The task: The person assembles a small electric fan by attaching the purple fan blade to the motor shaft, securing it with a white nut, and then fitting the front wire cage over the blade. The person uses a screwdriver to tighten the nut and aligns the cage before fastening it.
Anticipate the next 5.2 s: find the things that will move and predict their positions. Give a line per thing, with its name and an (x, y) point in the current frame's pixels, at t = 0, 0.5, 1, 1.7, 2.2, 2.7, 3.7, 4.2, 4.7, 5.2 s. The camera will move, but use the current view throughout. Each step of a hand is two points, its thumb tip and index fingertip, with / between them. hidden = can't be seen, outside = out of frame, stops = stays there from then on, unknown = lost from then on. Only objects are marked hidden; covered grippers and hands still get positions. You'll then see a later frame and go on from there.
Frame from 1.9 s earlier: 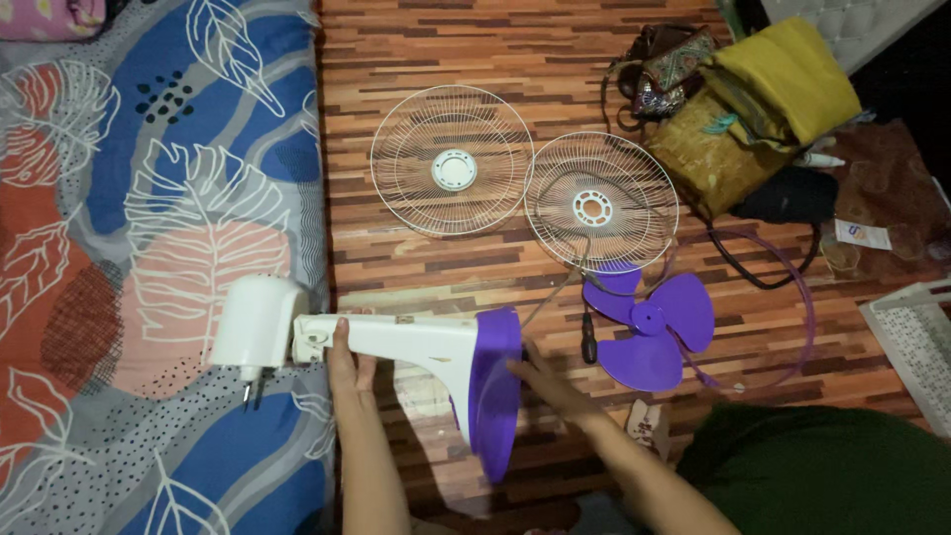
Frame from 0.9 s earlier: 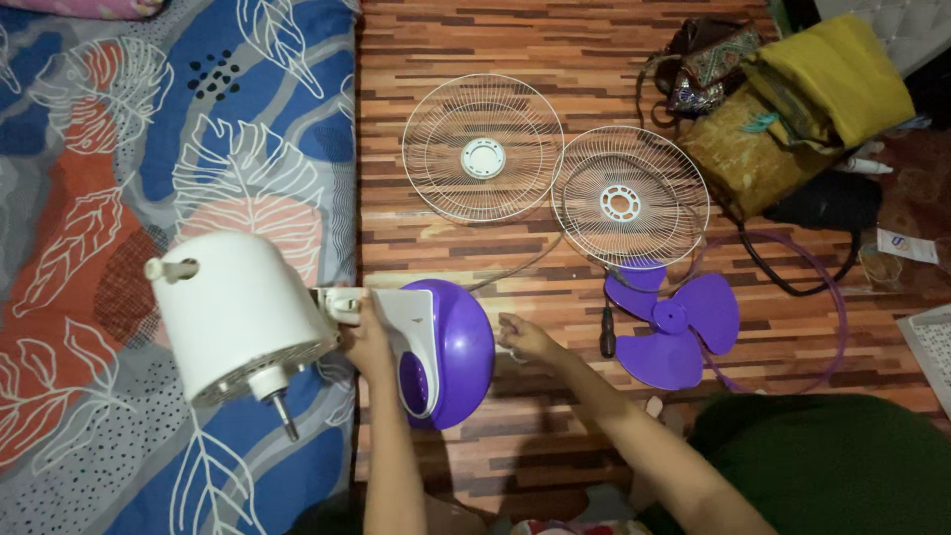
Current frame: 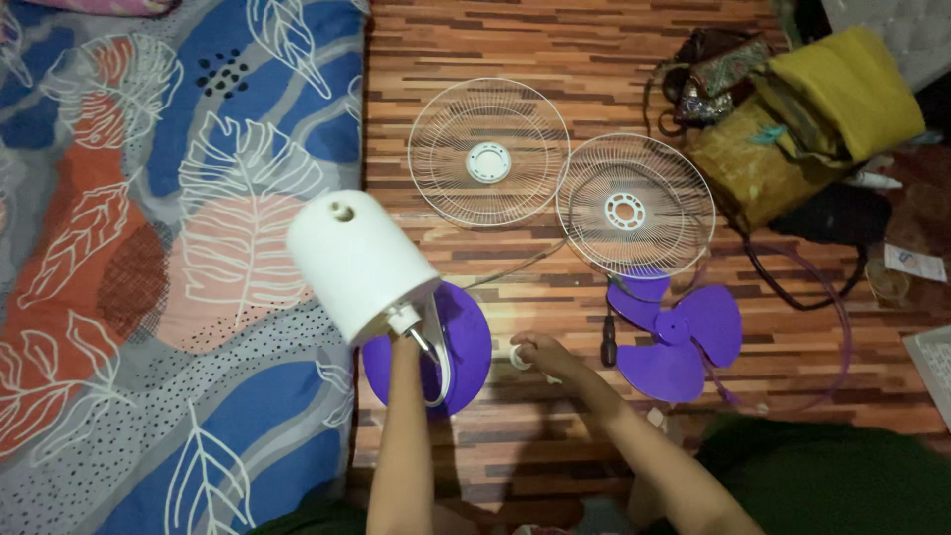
white fan body with purple base: (398, 297) (388, 303) (378, 304) (361, 304) (372, 309) (377, 310) (417, 302) stops
white wire grille with open hub: (630, 208) (630, 208) (630, 208) (630, 208) (642, 205) (665, 219) (605, 344) (555, 361) (502, 303) (483, 297)
left hand: (424, 293)/(409, 296) (421, 298)/(405, 302) (408, 295)/(384, 291) (398, 289)/(376, 288) (402, 299)/(378, 299) (412, 307)/(399, 305) (612, 419)/(577, 346) (496, 437)/(490, 378) (384, 423)/(369, 378) (336, 417)/(319, 379)
right hand: (518, 351)/(509, 343) (502, 332)/(497, 325) (602, 265)/(600, 259) (643, 275)/(650, 269) (683, 251)/(702, 241) (713, 244)/(731, 227) (658, 242)/(650, 252) (601, 302)/(592, 311) (552, 337)/(553, 313) (541, 348)/(546, 313)

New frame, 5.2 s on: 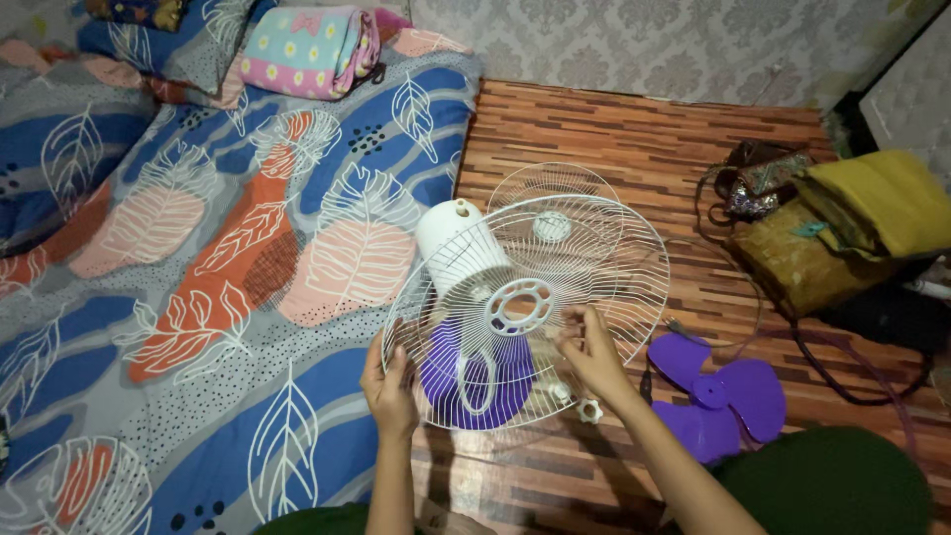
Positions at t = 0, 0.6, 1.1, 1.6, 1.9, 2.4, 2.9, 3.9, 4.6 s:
white wire grille with open hub: (520, 308) (498, 322) (507, 324) (513, 322) (510, 327) (506, 319) (494, 303) (488, 294) (488, 295)
left hand: (401, 350)/(394, 325) (375, 384)/(365, 362) (385, 384)/(374, 359) (397, 395)/(385, 367) (394, 396)/(380, 369) (398, 399)/(383, 369) (398, 378)/(383, 353) (383, 373)/(376, 347) (387, 356)/(379, 339)
right hand: (559, 341)/(565, 315) (537, 347)/(540, 321) (549, 349)/(552, 325) (547, 336)/(553, 320) (545, 345)/(550, 327) (544, 336)/(548, 316) (528, 317)/(533, 295) (495, 328)/(501, 290) (493, 329)/(498, 289)

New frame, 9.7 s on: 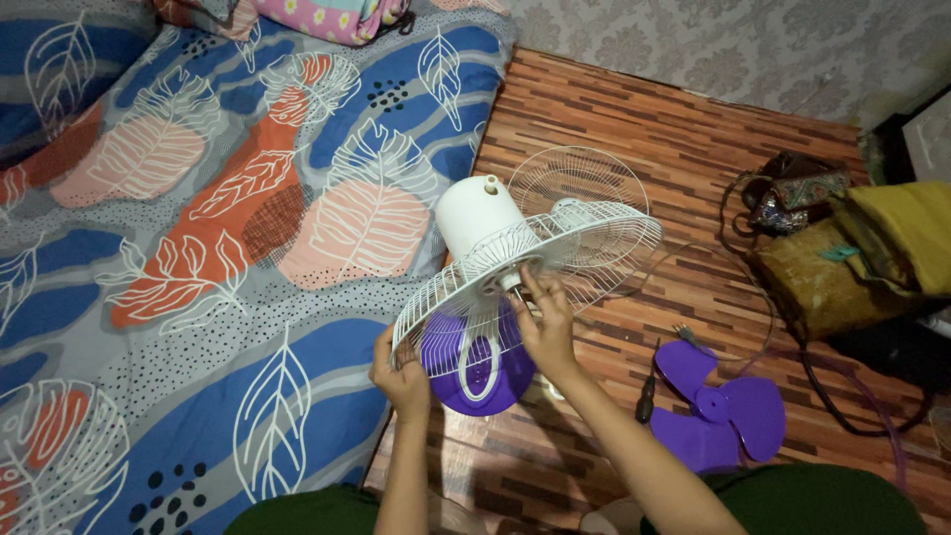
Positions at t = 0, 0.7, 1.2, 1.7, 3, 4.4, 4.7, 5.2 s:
white wire grille with open hub: (508, 275) (508, 270) (508, 268) (510, 273) (504, 261) (506, 250) stops
left hand: (401, 340)/(398, 322) (399, 327)/(395, 311) (413, 327)/(392, 304) (436, 224)/(445, 206) (477, 195)/(495, 185) (394, 265)/(393, 220) (384, 244)/(389, 223) (387, 264)/(379, 235)
right hand: (513, 302)/(523, 266) (514, 303)/(520, 265) (514, 301)/(518, 263) (514, 302)/(518, 263) (509, 295)/(516, 256) (523, 296)/(514, 240) (509, 288)/(517, 237) (512, 276)/(518, 241)

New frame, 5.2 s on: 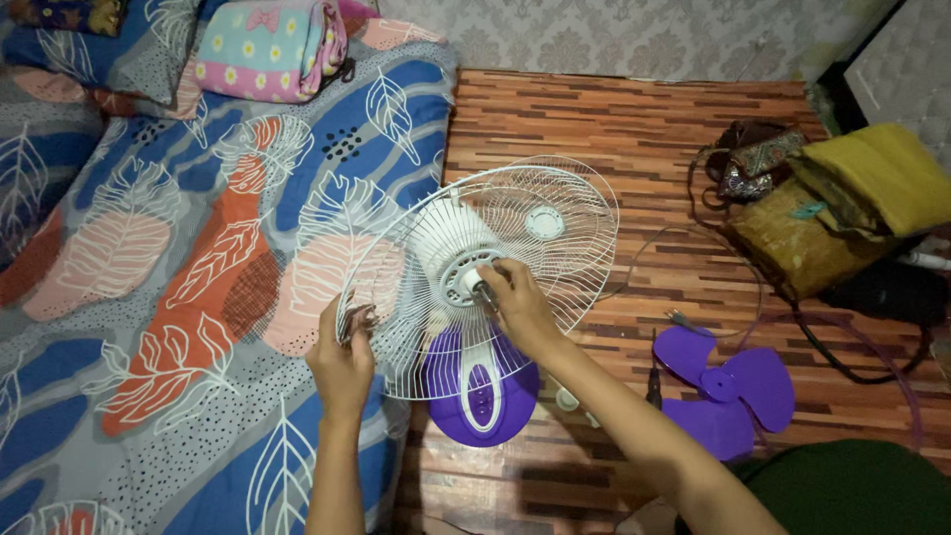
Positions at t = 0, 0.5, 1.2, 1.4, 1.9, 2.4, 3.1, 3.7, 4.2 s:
left hand: (358, 320)/(343, 294) (354, 317)/(344, 289) (354, 322)/(339, 296) (355, 326)/(342, 294) (354, 323)/(338, 292) (351, 327)/(336, 292) (356, 319)/(345, 303) (468, 296)/(463, 266) (466, 294)/(460, 270)

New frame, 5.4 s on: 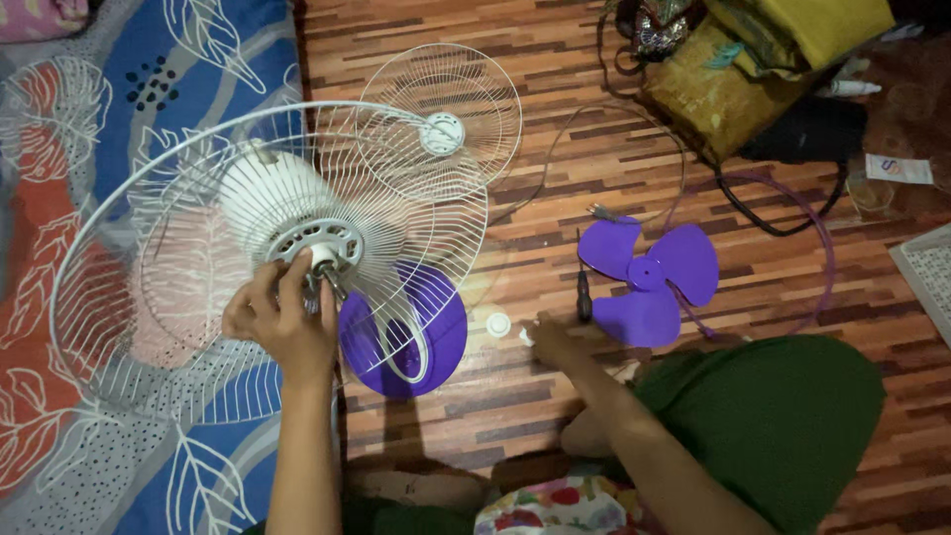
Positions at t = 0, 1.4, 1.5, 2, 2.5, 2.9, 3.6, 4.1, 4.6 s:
white wire grille with open hub: (312, 250) (327, 257) (325, 258) (328, 261) (324, 264) (324, 269) (324, 274) (317, 276) (318, 280)
white star-shaped plastic nut: (529, 336) (382, 310) (363, 316) (334, 297) (317, 297) (314, 296) (325, 288) stops
left hand: (325, 280)/(308, 260) (330, 316)/(315, 269) (329, 314)/(317, 269) (328, 316)/(316, 270) (325, 320)/(311, 274) (247, 358)/(239, 342) (157, 351)/(141, 326) stops
right hand: (534, 345)/(518, 321) (397, 336)/(382, 298) (377, 337)/(360, 305) (359, 317)/(328, 301) (350, 304)/(325, 281) (343, 304)/(320, 280) (351, 298)/(329, 262) (355, 295)/(344, 251) (375, 283)/(345, 255)

